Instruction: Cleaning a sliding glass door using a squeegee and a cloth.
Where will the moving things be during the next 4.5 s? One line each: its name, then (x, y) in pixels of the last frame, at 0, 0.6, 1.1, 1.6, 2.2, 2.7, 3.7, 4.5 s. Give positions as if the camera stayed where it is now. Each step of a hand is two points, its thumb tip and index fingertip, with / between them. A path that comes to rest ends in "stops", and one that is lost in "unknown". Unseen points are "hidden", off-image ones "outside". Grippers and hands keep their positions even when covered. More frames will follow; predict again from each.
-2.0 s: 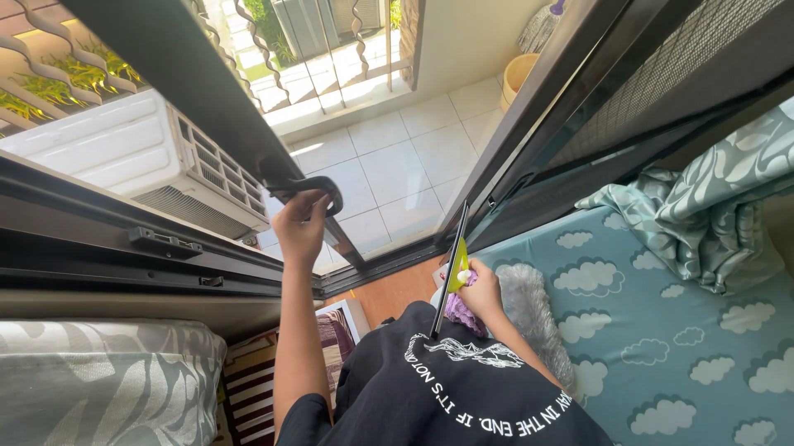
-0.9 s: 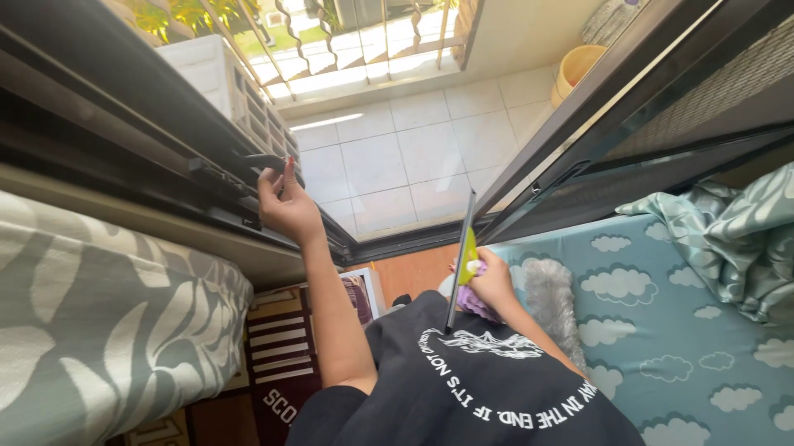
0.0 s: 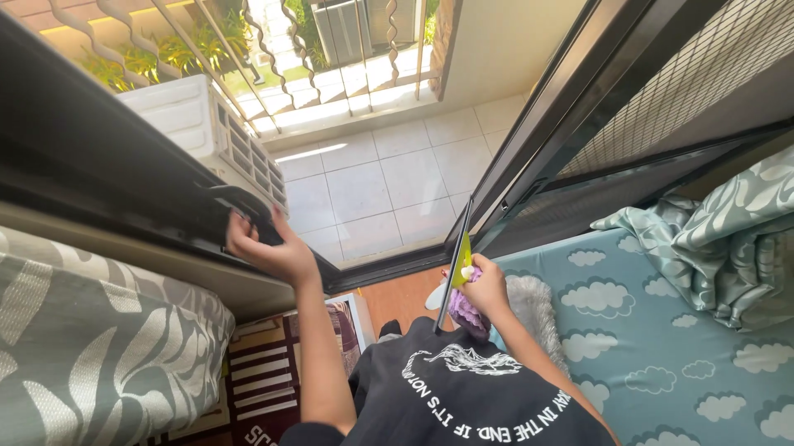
black-framed sliding glass door: (354, 130) (335, 126) stops
green spray squeegee: (464, 270) (430, 251) (404, 290) (428, 288) (458, 263) (474, 228) (494, 233) (494, 242)
purple cloth: (466, 311) (456, 305) (482, 268) (425, 274) (427, 298) (422, 262) (429, 254) (427, 264)
left hand: (275, 210)/(251, 210) (462, 290)/(449, 251) (436, 299)/(420, 296) (448, 302)/(444, 271) (450, 319)/(446, 277) (453, 298)/(445, 277) (447, 284)/(431, 258) (457, 300)/(444, 274)
right hand: (444, 275)/(463, 269) (428, 276)/(437, 245) (510, 232)/(497, 230) (457, 280)/(425, 263) (455, 279)/(463, 238) (482, 233)/(482, 205) (529, 236)/(516, 213) (512, 250)/(508, 229)

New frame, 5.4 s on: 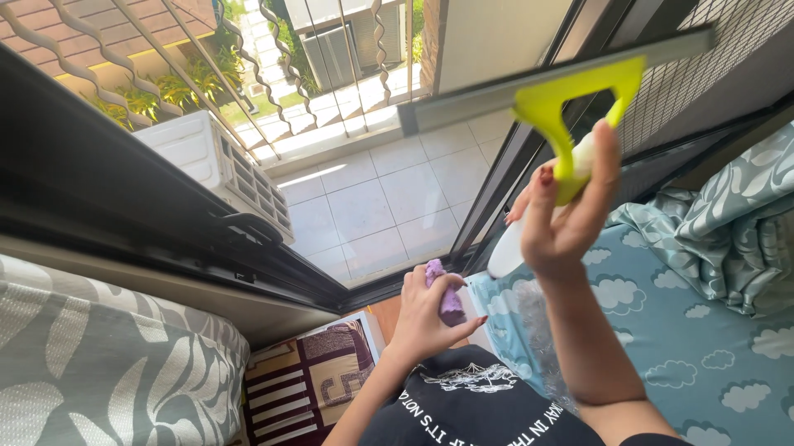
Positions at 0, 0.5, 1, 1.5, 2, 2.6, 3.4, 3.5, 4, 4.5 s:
green spray squeegee: (574, 161) (709, 54) (756, 56) (654, 71) (624, 161) (544, 220) (526, 156) (544, 131) (537, 56) (406, 151)
purple cloth: (444, 295) (431, 296) (422, 292) (421, 288) (423, 290) (425, 301) (410, 310) (405, 314) (384, 325) (366, 312)
left hand: (483, 322)/(460, 283) (461, 305)/(447, 289) (449, 299)/(436, 286) (447, 295)/(436, 283) (449, 295)/(437, 285) (448, 306)/(438, 294) (436, 311)/(425, 304) (431, 313)/(420, 305) (408, 319)/(395, 313) (390, 308)/(378, 302)
right hand: (545, 177)/(600, 133) (690, 28)/outside (763, 30)/outside (639, 67)/(697, 36) (600, 155)/(633, 142) (528, 223)/(549, 207) (501, 166)/(531, 145) (519, 138)/(551, 115) outside (386, 159)/(407, 141)

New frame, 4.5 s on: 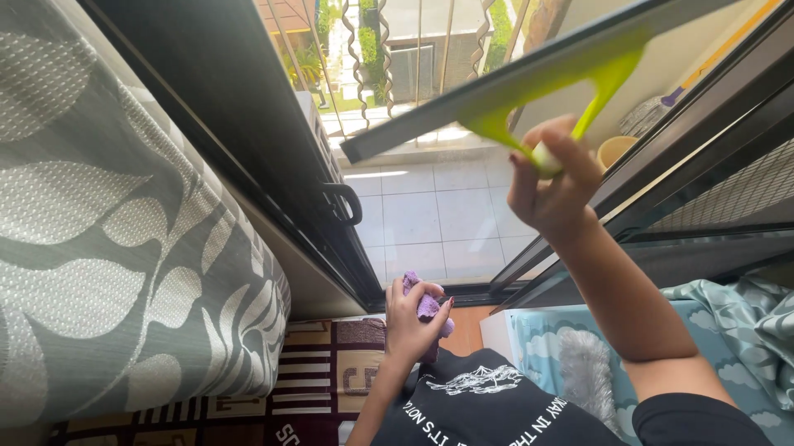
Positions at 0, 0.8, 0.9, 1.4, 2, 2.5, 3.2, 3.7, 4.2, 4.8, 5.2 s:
green spray squeegee: (546, 146) (489, 240) (510, 239) (593, 244) (609, 217) outside outside outside (652, 35) (580, 162) (577, 197)
purple cloth: (424, 302) (406, 319) (403, 317) (418, 312) (436, 313) (428, 308) (422, 295) (428, 293) (442, 308) (446, 317) (446, 333)
left hand: (449, 305)/(438, 296) (428, 320)/(418, 313) (426, 318)/(417, 311) (439, 313)/(429, 306) (453, 310)/(447, 301) (442, 306)/(438, 296) (437, 302)/(433, 290) (443, 299)/(440, 287) (458, 310)/(454, 299) (464, 319)/(459, 311) (465, 326)/(459, 314)
right hand: (518, 151)/(555, 135) (483, 252)/(494, 238) (499, 251)/(513, 237) (573, 242)/(595, 235) (581, 234)/(631, 215) outside outside outside (628, 53)/(660, 33) (563, 176)/(584, 162) (563, 211)/(579, 195)

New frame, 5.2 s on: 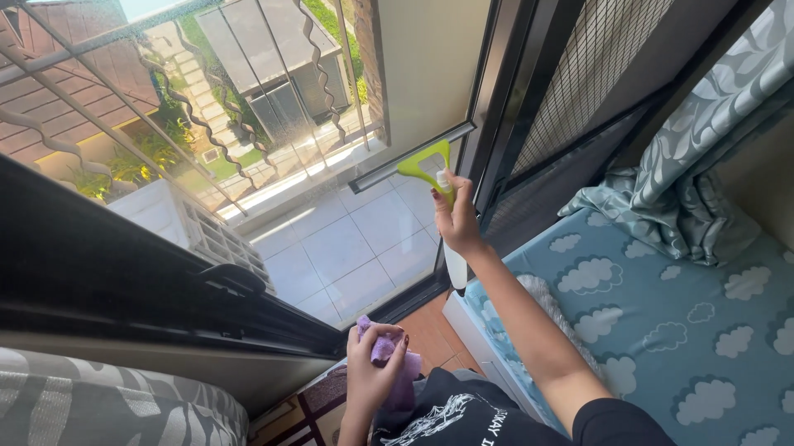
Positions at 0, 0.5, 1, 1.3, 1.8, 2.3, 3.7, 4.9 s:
green spray squeegee: (442, 181) (409, 259) (387, 287) (382, 288) (406, 269) (384, 302) (338, 256) (162, 4)
purple cloth: (390, 359) (356, 284) (358, 317) (351, 322) (346, 362) (376, 363) (355, 320) (332, 344)
left hand: (403, 342)/(394, 334) (335, 289)/(324, 271) (310, 296)/(317, 284) (296, 304)/(302, 290) (303, 333)/(316, 342) (391, 315)/(388, 305) (339, 277)/(334, 261) (317, 299)/(313, 290)
right hand: (437, 198)/(443, 178) (429, 269)/(415, 248) (398, 300)/(389, 281) (390, 298)/(381, 282) (407, 284)/(409, 267) (383, 326)/(387, 305) (389, 323)/(388, 290) (175, 57)/outside

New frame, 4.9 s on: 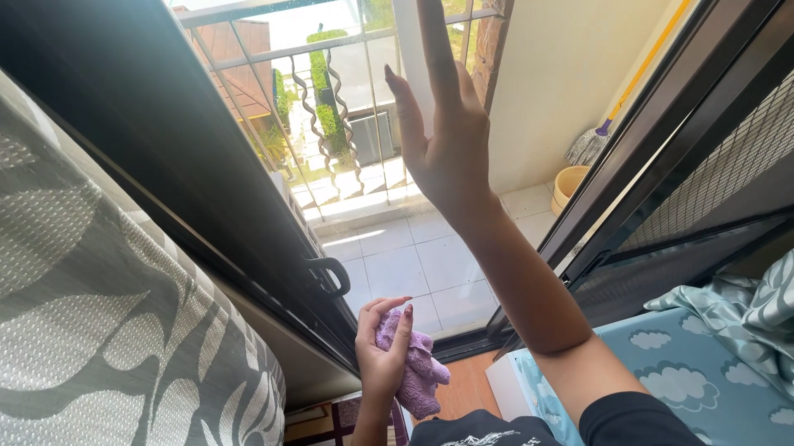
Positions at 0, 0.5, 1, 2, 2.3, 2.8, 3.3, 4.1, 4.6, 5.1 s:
green spray squeegee: (412, 43) (380, 90) (395, 195) (435, 287) (474, 287) (450, 323) (434, 325) (437, 335) (450, 328) (422, 340)
purple cloth: (412, 359) (416, 364) (423, 368) (429, 381) (434, 377) (409, 328) (415, 334) (418, 373) (408, 399) (430, 392)
left hand: (409, 312)/(406, 302) (412, 316)/(410, 307) (419, 321)/(416, 310) (425, 333)/(422, 321) (423, 328)/(420, 318) (367, 303)/(374, 292) (370, 300)/(392, 297) (367, 329)/(397, 326) (411, 351)/(413, 353) (424, 328)/(435, 324)
right hand: (396, 82)/(438, 23) (395, 208)/(418, 165) (414, 277)/(428, 244) (457, 354)/(461, 324) (481, 355)/(494, 328) (492, 398)/(481, 379) (474, 386)/(470, 372) (478, 388)/(476, 377) (488, 388)/(487, 375) (469, 401)/(469, 373)

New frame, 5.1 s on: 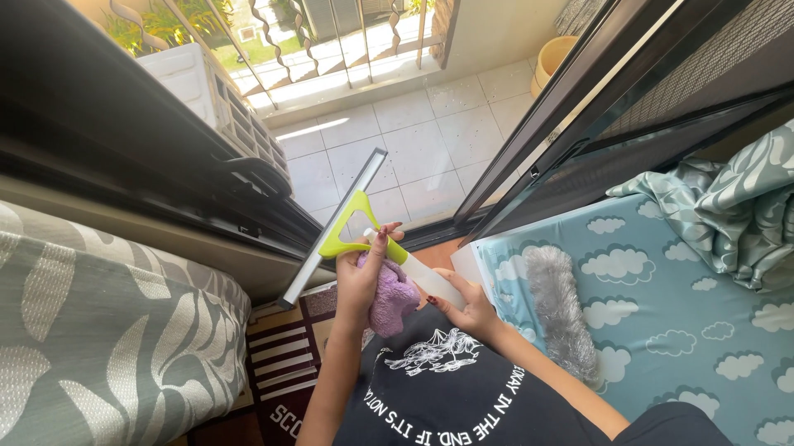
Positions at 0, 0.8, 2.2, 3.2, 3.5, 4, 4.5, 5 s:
green spray squeegee: (382, 244) (410, 234) (488, 65) (475, 98) (471, 110) (473, 117) (474, 127) (475, 164)
purple cloth: (390, 297) (407, 287) (379, 275) (373, 281) (372, 283) (381, 284) stops
left hand: (382, 233)/(395, 228) (417, 226)/(428, 223) (377, 226)/(378, 221) (368, 233)/(370, 232) (366, 235)/(369, 235) (378, 236)/(381, 236) stops
right hand: (432, 300)/(433, 272) (426, 295)/(424, 278) (464, 128)/(493, 98) (453, 140)/(482, 116) (450, 149)/(479, 125) (457, 152)/(483, 129) (460, 156)/(485, 136) (468, 198)/(488, 176)

